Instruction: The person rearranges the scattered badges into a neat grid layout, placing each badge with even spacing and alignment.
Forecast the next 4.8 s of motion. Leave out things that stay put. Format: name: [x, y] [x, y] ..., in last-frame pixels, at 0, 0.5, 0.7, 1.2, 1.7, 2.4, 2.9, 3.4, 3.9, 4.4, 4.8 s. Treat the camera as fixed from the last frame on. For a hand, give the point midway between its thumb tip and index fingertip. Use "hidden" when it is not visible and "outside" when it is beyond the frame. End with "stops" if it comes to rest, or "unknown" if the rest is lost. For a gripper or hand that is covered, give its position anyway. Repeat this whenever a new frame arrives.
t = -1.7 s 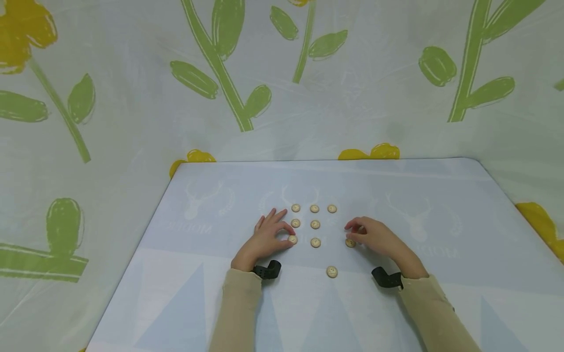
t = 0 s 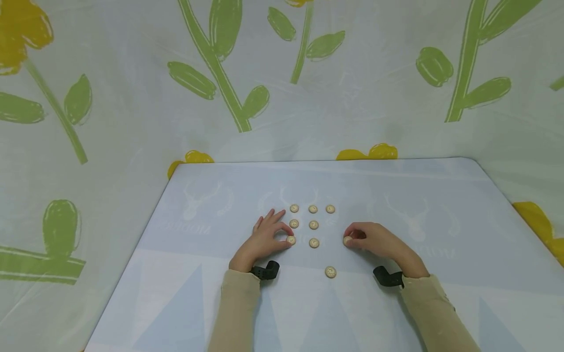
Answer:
round cream badge: [348, 241] [345, 238] [343, 237] [341, 236] [338, 232] [333, 226] stops
right hand: [345, 243] [343, 240] [341, 239] [340, 235] [336, 230] [333, 225] stops

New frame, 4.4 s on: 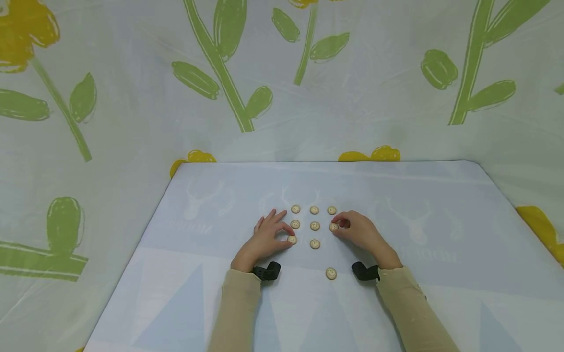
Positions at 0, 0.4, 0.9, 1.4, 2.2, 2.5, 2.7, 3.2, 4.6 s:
right hand: [332, 228] [332, 229] [333, 230] [337, 226] [333, 230] [333, 230] [333, 230] [334, 227] [330, 262]

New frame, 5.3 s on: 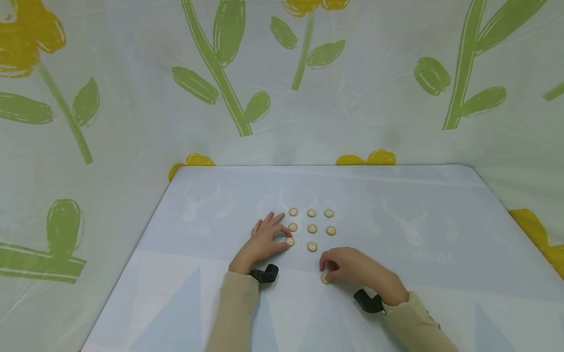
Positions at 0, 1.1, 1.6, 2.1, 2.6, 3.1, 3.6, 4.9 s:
round cream badge: [326, 278] [321, 286] [321, 287] [327, 273] [336, 244] stops
right hand: [323, 276] [318, 291] [320, 292] [328, 277] [335, 248] stops

